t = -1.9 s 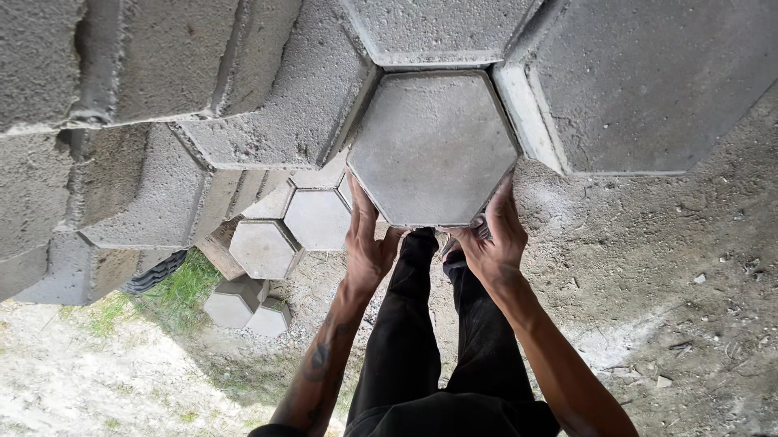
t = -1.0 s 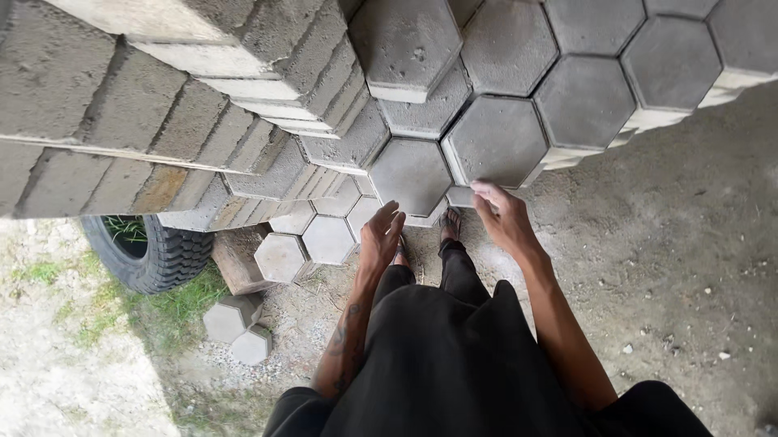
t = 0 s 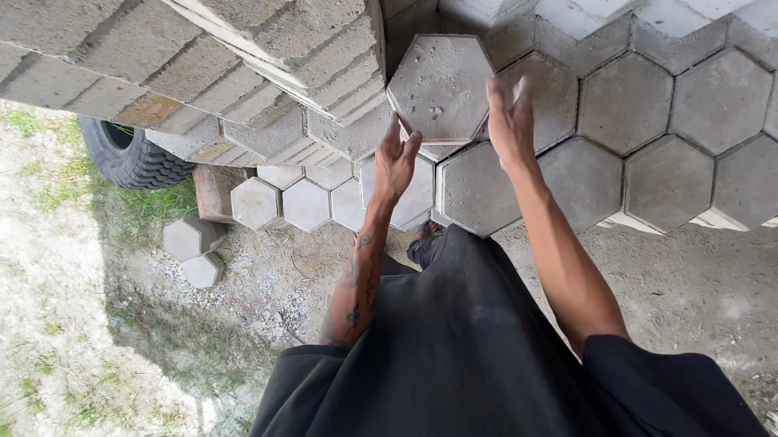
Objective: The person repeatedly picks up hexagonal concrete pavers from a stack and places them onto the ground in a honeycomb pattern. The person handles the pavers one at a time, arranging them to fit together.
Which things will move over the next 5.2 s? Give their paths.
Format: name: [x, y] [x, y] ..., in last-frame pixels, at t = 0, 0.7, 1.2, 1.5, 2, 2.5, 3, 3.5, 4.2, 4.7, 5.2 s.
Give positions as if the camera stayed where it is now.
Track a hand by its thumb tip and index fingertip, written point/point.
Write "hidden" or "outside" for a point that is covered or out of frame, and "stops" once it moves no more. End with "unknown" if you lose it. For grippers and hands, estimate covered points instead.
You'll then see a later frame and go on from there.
crumb-flecked hexagonal paver: [441, 87] [480, 182] [489, 183] [485, 183] [492, 277] [504, 423] outside [424, 370] [393, 228] [412, 202] [411, 186]
left hand: [415, 131]/[391, 111] [448, 243]/[431, 192] [453, 238]/[432, 160] [462, 235]/[438, 158] [449, 318]/[466, 235] outside/[514, 387] outside/[470, 434] [414, 368]/[393, 343] [361, 263]/[359, 198] [381, 239]/[366, 192] [380, 222]/[366, 176]
right hand: [495, 79]/[526, 75] [528, 164]/[534, 162] [486, 242]/[556, 184] [482, 240]/[551, 180] [462, 326]/[549, 304] outside outside [439, 403]/[467, 373] [378, 273]/[426, 241] [400, 244]/[438, 235] [400, 227]/[439, 216]

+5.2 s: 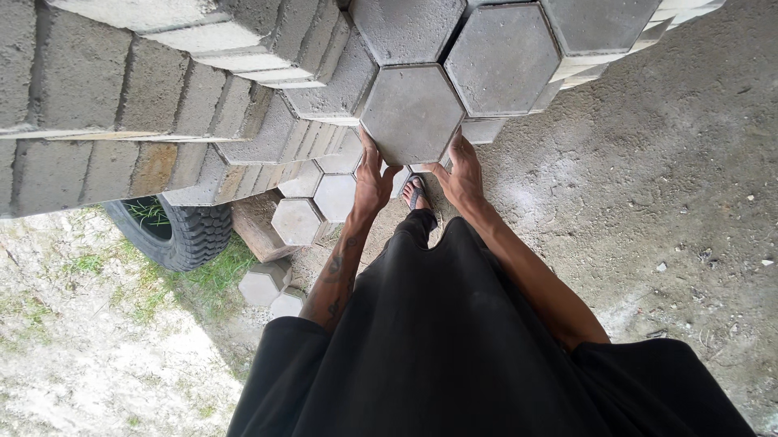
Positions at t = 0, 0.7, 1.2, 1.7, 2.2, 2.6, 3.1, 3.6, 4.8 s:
grey hexagonal concrete paver: hidden hidden hidden hidden outside outside [123, 159] [308, 305] [353, 170]
left hand: [403, 166]/[363, 128] [359, 166]/[344, 146] outside outside [33, 11]/outside [113, 4]/outside [303, 263]/[10, 248] [320, 351]/[265, 289] [350, 199]/[326, 167]
right hand: [424, 160]/[457, 127] [408, 171]/[426, 136] unknown

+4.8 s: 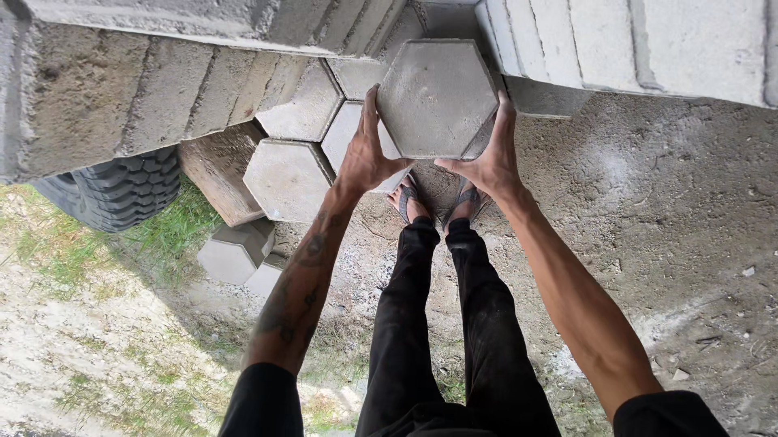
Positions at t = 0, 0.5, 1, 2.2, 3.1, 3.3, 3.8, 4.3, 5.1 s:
grey hexagonal concrete paver: [438, 98] [436, 67] [436, 44] stops
left hand: [414, 161]/[373, 85] [407, 130]/[373, 84] [423, 146]/[385, 115] unknown
right hand: [436, 162]/[501, 88] [434, 130]/[478, 98] [449, 150]/[484, 115] unknown

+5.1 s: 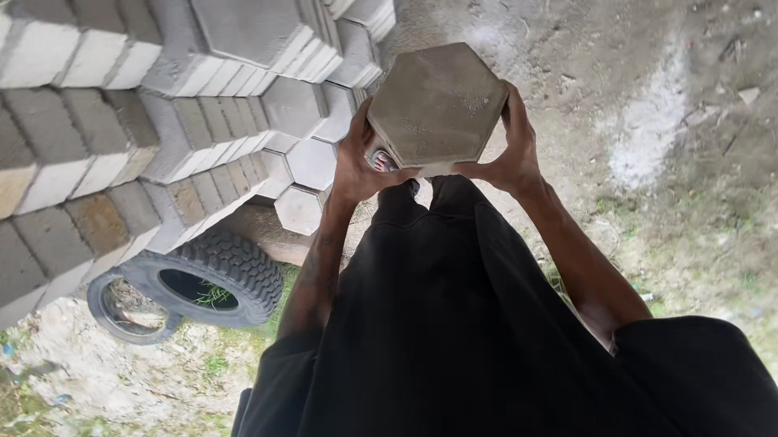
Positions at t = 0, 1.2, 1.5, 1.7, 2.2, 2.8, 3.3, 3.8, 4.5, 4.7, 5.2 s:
grey hexagonal concrete paver: [438, 106] [323, 153] [285, 130] [286, 130] [293, 134] [279, 115] [286, 111] stops
left hand: [418, 173]/[373, 96] [323, 173]/[300, 165] [295, 162]/[253, 148] [294, 162]/[252, 146] [301, 163]/[267, 158] [285, 143]/[253, 141] [286, 150]/[270, 147] [202, 178]/[204, 170] outside outside outside
right hand: [447, 163]/[495, 80] [318, 159]/[339, 119] [304, 152]/[295, 103] [307, 153]/[299, 106] [305, 152]/[304, 114] [295, 131]/[294, 100] [295, 140]/[298, 114] [195, 141]/[201, 120] outside outside outside

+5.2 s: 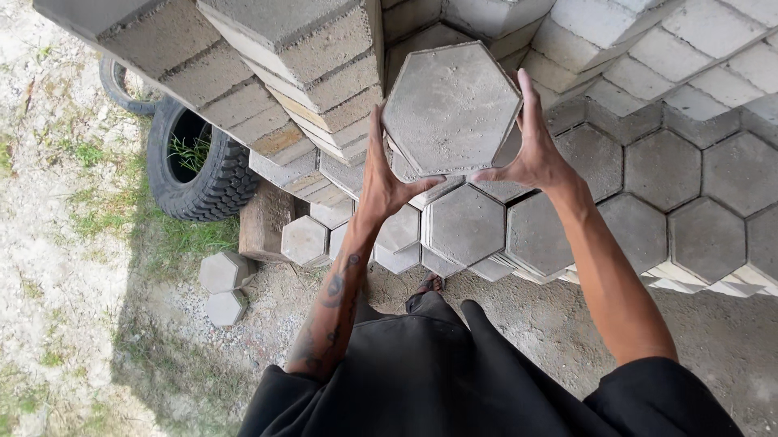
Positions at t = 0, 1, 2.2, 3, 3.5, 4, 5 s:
grey hexagonal concrete paver: [451, 107] [311, 330] [337, 374] [399, 237] [403, 233] [407, 217] [409, 228]
left hand: [440, 182]/[373, 112] [323, 405]/[246, 371] [317, 384]/[308, 387] [382, 265]/[374, 221] [382, 255]/[374, 225] [386, 238]/[379, 210] [395, 238]/[389, 218]
right hand: [477, 179]/[521, 75] [344, 392]/[326, 309] [334, 372]/[359, 351] [394, 268]/[428, 240] [396, 264]/[423, 253] [400, 245]/[423, 235] [443, 227]/[454, 210]

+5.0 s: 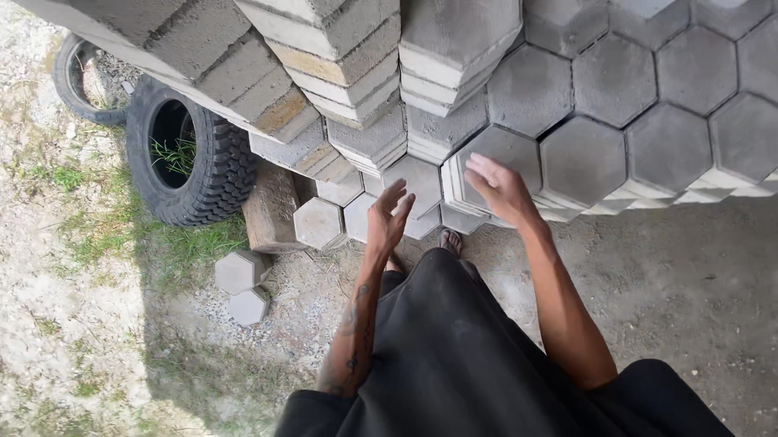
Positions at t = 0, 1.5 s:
grey hexagonal concrete paver: [459, 22] [480, 50]
left hand: [416, 197]/[404, 178] [484, 125]/[415, 66]
right hand: [467, 173]/[472, 155] [525, 103]/outside

